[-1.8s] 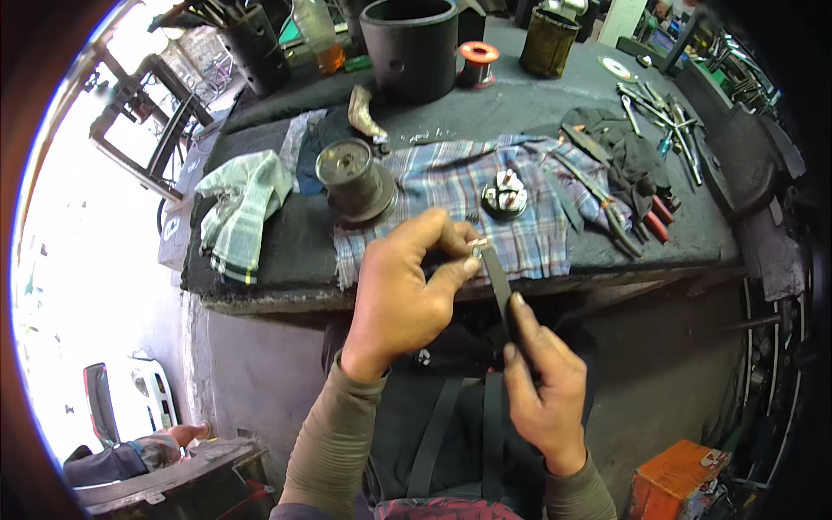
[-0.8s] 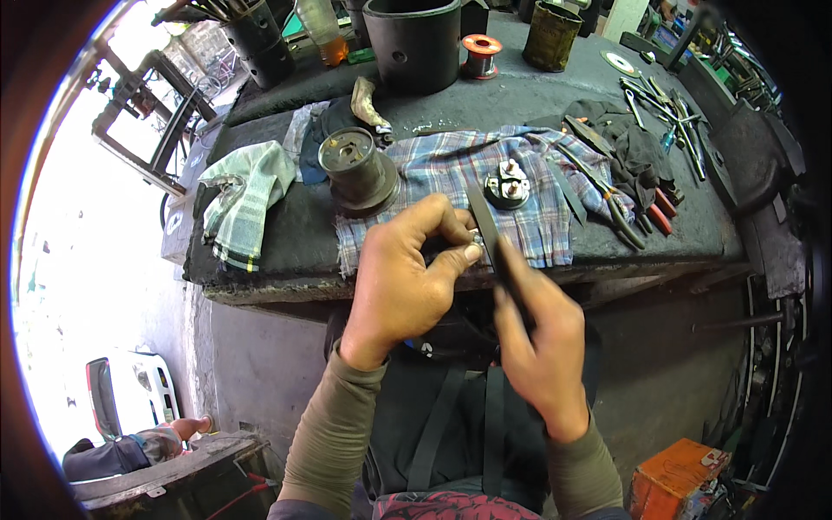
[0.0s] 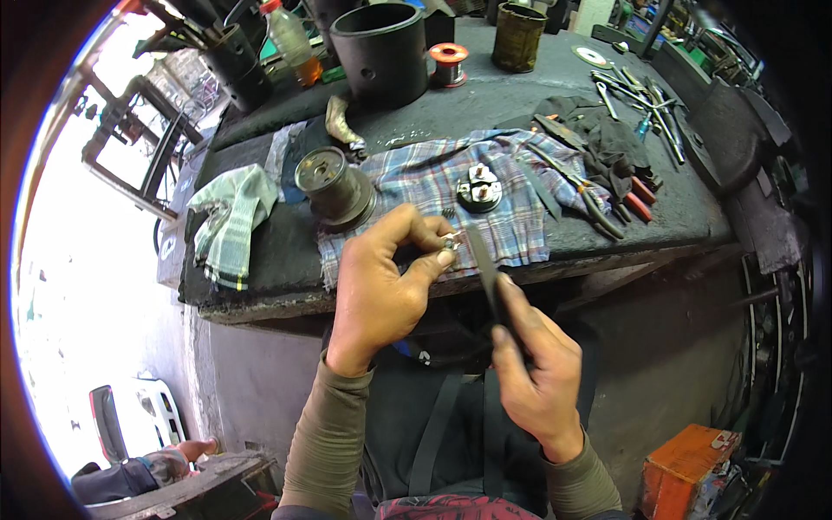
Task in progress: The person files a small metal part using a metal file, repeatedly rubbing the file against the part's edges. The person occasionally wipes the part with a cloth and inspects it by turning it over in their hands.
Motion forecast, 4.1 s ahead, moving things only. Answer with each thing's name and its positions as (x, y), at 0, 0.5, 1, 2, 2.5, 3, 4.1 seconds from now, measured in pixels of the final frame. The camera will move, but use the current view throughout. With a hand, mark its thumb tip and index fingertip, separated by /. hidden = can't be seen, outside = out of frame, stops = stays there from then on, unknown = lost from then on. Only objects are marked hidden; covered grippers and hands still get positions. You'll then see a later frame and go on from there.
flat metal file with dark handle: (494, 294) (485, 275) (519, 321) (509, 345) (493, 334) (490, 324) (461, 278)
small metal part: (451, 240) (454, 243) (454, 244) (454, 240) (434, 239) stops
left hand: (443, 255)/(432, 253) (447, 256)/(435, 250) (446, 257)/(437, 253) (448, 256)/(435, 252) (441, 252)/(450, 215) (447, 257)/(435, 225) (433, 254)/(423, 242)
right hand: (499, 331)/(503, 273) (489, 319)/(489, 261) (519, 355)/(522, 301) (516, 375)/(516, 326) (495, 364)/(500, 314) (489, 354)/(496, 303) (465, 317)/(471, 261)

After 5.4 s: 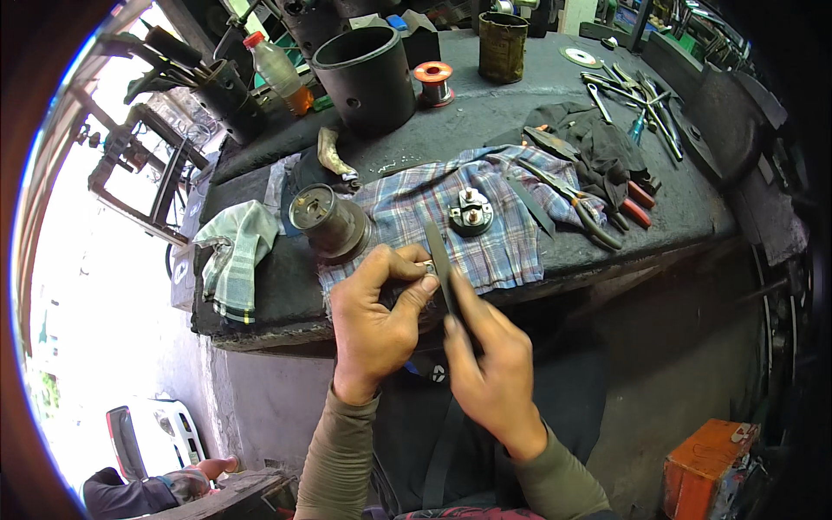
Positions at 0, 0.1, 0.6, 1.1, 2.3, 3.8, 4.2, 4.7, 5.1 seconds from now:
flat metal file with dark handle: (446, 285) (441, 265) (460, 334) (446, 269) (475, 322) (457, 282) (475, 316) (449, 269) (447, 265)
right hand: (455, 332)/(461, 274) (449, 318)/(456, 259) (461, 355)/(468, 297) (452, 320)/(458, 260) (481, 366)/(488, 306) (478, 330)/(463, 272) (484, 350)/(482, 294) (460, 320)/(466, 260) (455, 315)/(465, 257)

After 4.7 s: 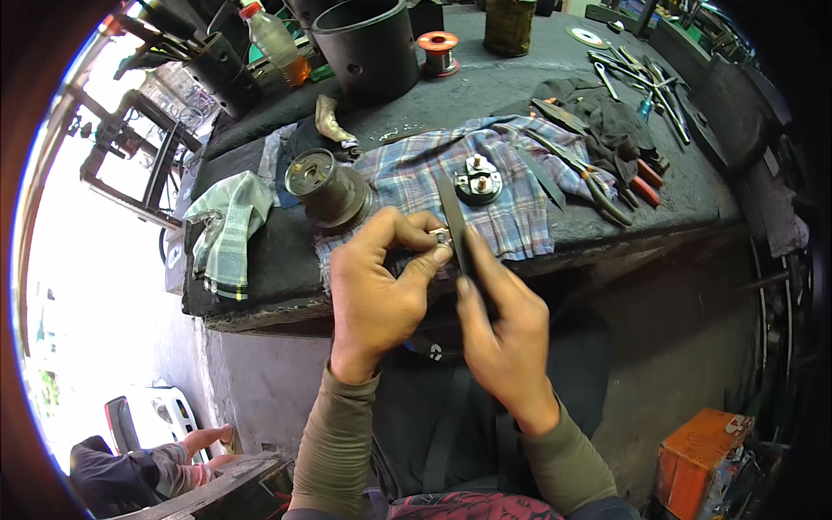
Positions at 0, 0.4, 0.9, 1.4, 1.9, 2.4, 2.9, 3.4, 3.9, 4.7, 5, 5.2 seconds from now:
flat metal file with dark handle: (459, 240) (456, 236) (468, 293) (454, 229) (470, 281) (453, 230) (465, 264) (502, 293) (503, 249) (493, 287) (477, 274) (524, 300)
small metal part: (442, 237) (437, 233) (439, 237) (435, 234) (442, 237) (439, 238) (439, 237) (484, 217) hidden hidden (450, 231) (448, 232)
left hand: (445, 252)/(429, 250) (441, 247)/(426, 246) (441, 249)/(425, 249) (439, 248)/(426, 246) (442, 249)/(428, 246) (441, 252)/(428, 248) (441, 249)/(428, 249) (466, 242)/(448, 229) (469, 237)/(460, 220) (451, 245)/(445, 226) (450, 242)/(444, 228) (446, 245)/(439, 232)
right hand: (469, 295)/(478, 231) (464, 290)/(477, 227) (467, 318)/(481, 257) (463, 275)/(475, 215) (472, 318)/(480, 261) (461, 281)/(468, 219) (473, 302)/(477, 240) (504, 339)/(505, 292) (497, 285)/(503, 237) (484, 312)/(486, 261) (487, 314)/(492, 257) (510, 348)/(521, 291)

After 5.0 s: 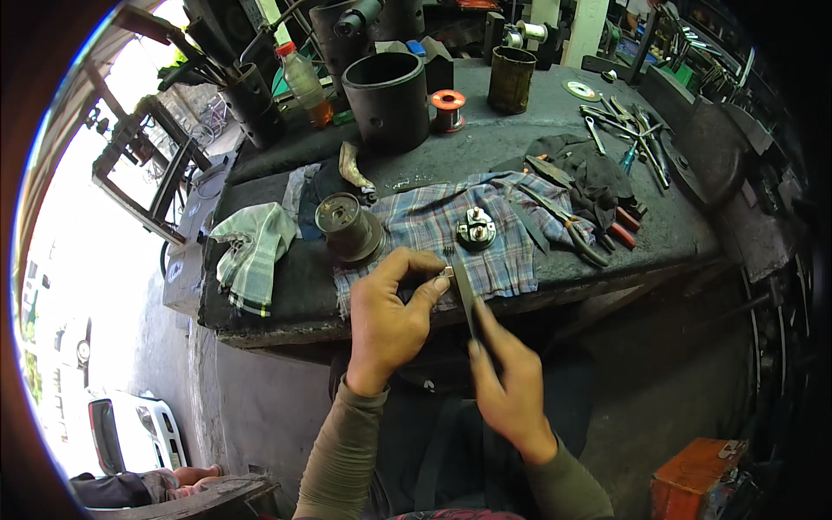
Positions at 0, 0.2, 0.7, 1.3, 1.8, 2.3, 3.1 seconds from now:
flat metal file with dark handle: (469, 309) (510, 333) (448, 293) (550, 174) (574, 215) stops
small metal part: (447, 272) (446, 273) (433, 281) (438, 268) stops
left hand: (448, 281)/(443, 269) (444, 283)/(439, 272) (435, 284)/(428, 272) (435, 277)/(430, 268) (439, 283)/(439, 268) (501, 410)/(501, 394) (534, 486)/(547, 455)
right hand: (477, 342)/(482, 294) (496, 372)/(506, 324) (456, 324)/(463, 275) (581, 210)/(570, 166) (562, 467)/(563, 465) (546, 494)/(547, 491) (571, 504)/(570, 490)

